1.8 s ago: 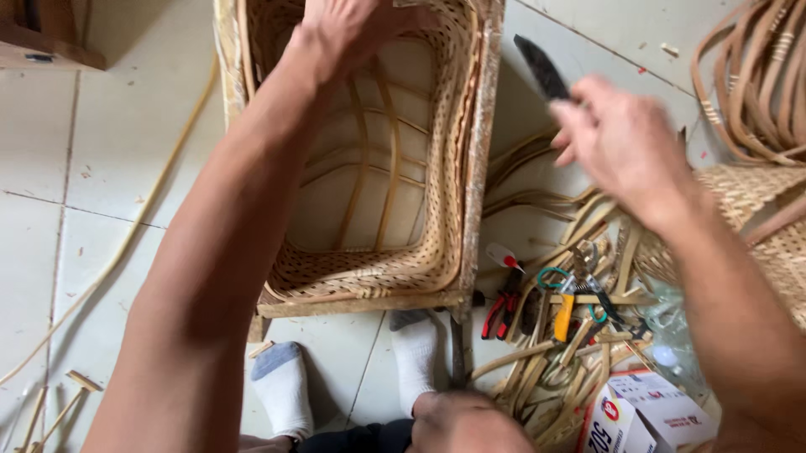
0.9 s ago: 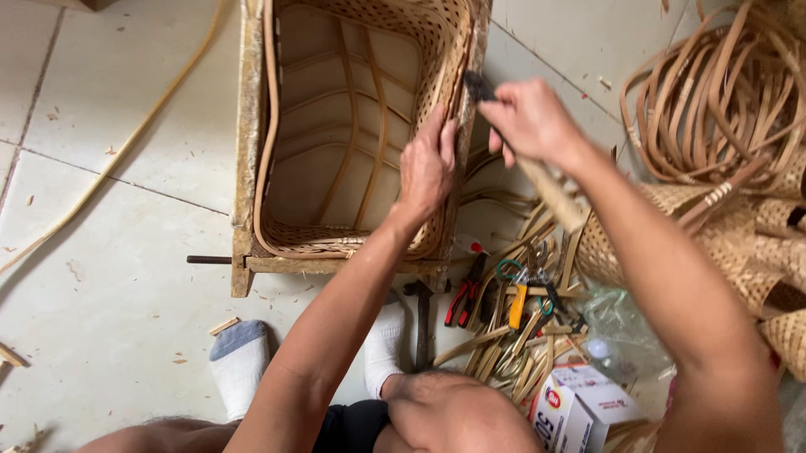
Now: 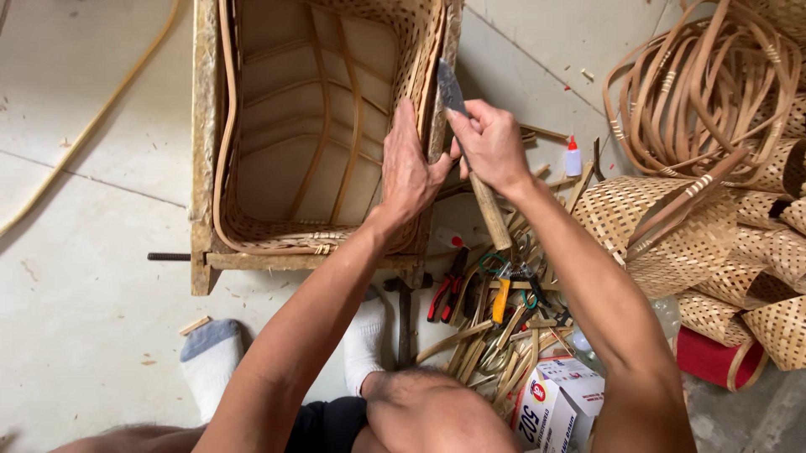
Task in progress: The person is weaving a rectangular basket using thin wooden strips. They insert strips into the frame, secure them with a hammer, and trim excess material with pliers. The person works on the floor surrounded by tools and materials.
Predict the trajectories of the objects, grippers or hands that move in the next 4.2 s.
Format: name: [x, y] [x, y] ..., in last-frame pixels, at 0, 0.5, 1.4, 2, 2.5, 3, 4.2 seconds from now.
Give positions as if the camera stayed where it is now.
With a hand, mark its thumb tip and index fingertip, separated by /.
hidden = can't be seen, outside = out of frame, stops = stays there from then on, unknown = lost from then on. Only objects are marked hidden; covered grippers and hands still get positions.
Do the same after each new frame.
wooden-handled knife: [474, 161] [523, 89] [481, 92] [509, 50] [503, 99] [556, 249] [493, 327]
left hand: [447, 152]/[410, 101] [438, 126]/[414, 100] [457, 149]/[399, 96] [440, 156]/[404, 97] [438, 154]/[404, 92] [446, 157]/[405, 93] [275, 85]/[187, 21]
right hand: [446, 111]/[444, 121] [479, 49]/[484, 71] [463, 63]/[458, 70] [461, 34]/[474, 50] [459, 57]/[459, 72] [546, 213]/[543, 202] [492, 300]/[526, 276]

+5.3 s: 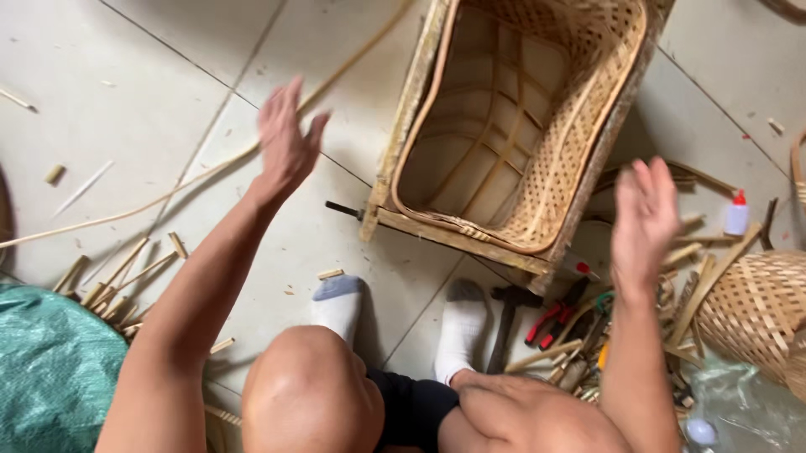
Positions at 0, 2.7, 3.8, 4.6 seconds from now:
woven basket in a wooden frame: [514, 120] [458, 123] [466, 143] [467, 142]
bent rattan rim strip: hidden [431, 214] [447, 231] [447, 237]
right hand: [623, 171]/[663, 152] [552, 122]/[579, 86] [540, 160]/[571, 126] [533, 161]/[568, 131]

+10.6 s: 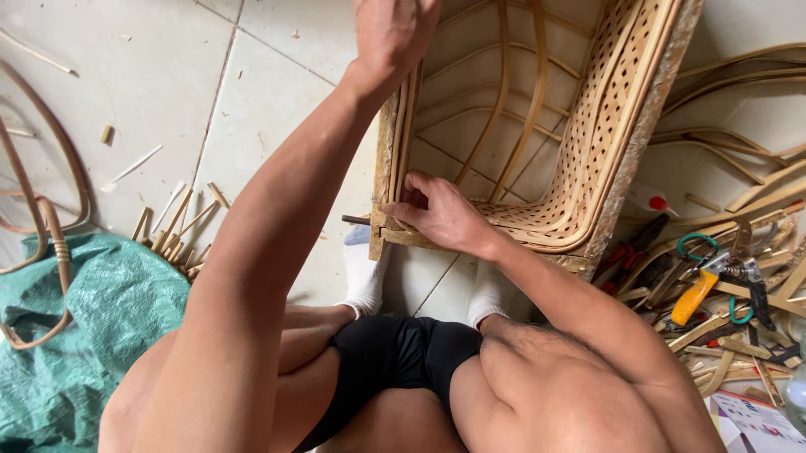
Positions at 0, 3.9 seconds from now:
left hand: outside/[416, 11] outside
right hand: [384, 210]/[408, 206] outside

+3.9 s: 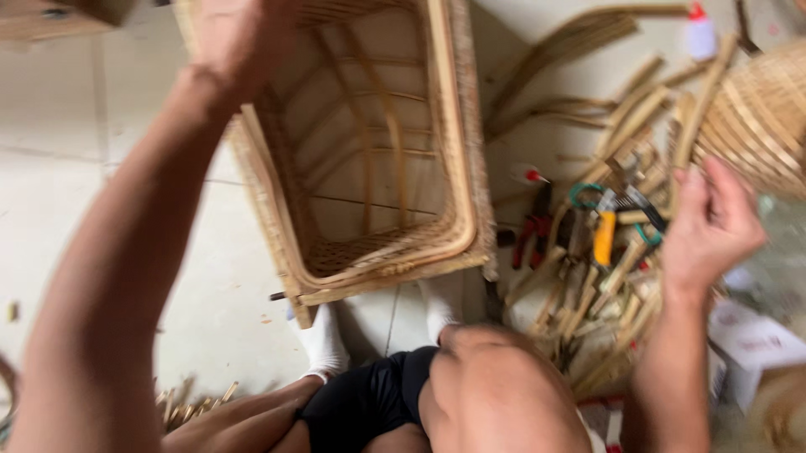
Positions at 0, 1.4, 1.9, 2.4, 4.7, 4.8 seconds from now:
woven basket in a wooden frame: [359, 132] [345, 136] [342, 137] [339, 138] [351, 143] [348, 140]
pruning shears with yellow and black handles: [620, 211] [458, 153] [356, 94] [356, 85] [665, 180] [639, 200]
bent rattan rim strip: [388, 255] [378, 266] [373, 264] [367, 262] [392, 262] [387, 262]
right hand: [701, 171]/[710, 157] [425, 195]/[416, 150] [338, 131]/[337, 136] [333, 117]/[339, 85] [625, 188]/[674, 177] [608, 207]/[663, 200]

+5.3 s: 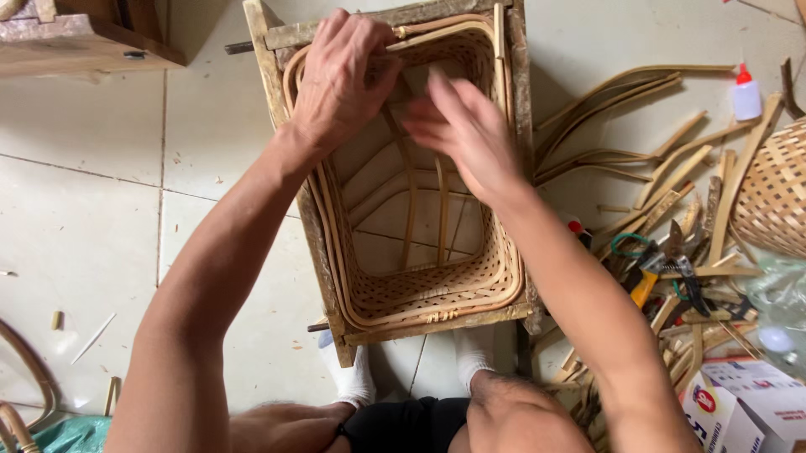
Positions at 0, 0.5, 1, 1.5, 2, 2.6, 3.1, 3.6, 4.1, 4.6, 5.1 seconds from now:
woven basket in a wooden frame: [405, 174] [413, 157] [413, 157] [413, 157] [410, 169] [406, 184] [421, 177] [434, 174] [410, 181] [398, 191] [410, 187]
bent rattan rim strip: [435, 299] [439, 275] [439, 263] [437, 265] [435, 293] [441, 312] [442, 306] [448, 309] [440, 312] [421, 290] [434, 297]
short rattan stick: [499, 31] [499, 31] [499, 31] [499, 31] [504, 34] [566, 66] [566, 66] [566, 66] hidden hidden hidden
left hand: [390, 56]/[385, 35] [395, 73]/[391, 51] [397, 73]/[403, 61] [407, 76]/[401, 63] [411, 87]/[393, 89] [389, 75]/[397, 65] [376, 85]/[384, 78] [402, 81]/[415, 67] [408, 74]/[408, 68] [339, 383]/[350, 364] outside/[362, 442]
right hand: [450, 86]/[441, 94] [408, 47]/[419, 49] [418, 47]/[427, 47] [416, 51]/[423, 53] [496, 50]/[504, 42] [465, 109]/[511, 59] [317, 109]/[318, 108] [313, 124]/[309, 118] [501, 69]/[520, 46] [508, 293]/[487, 258] [515, 314]/[512, 279]

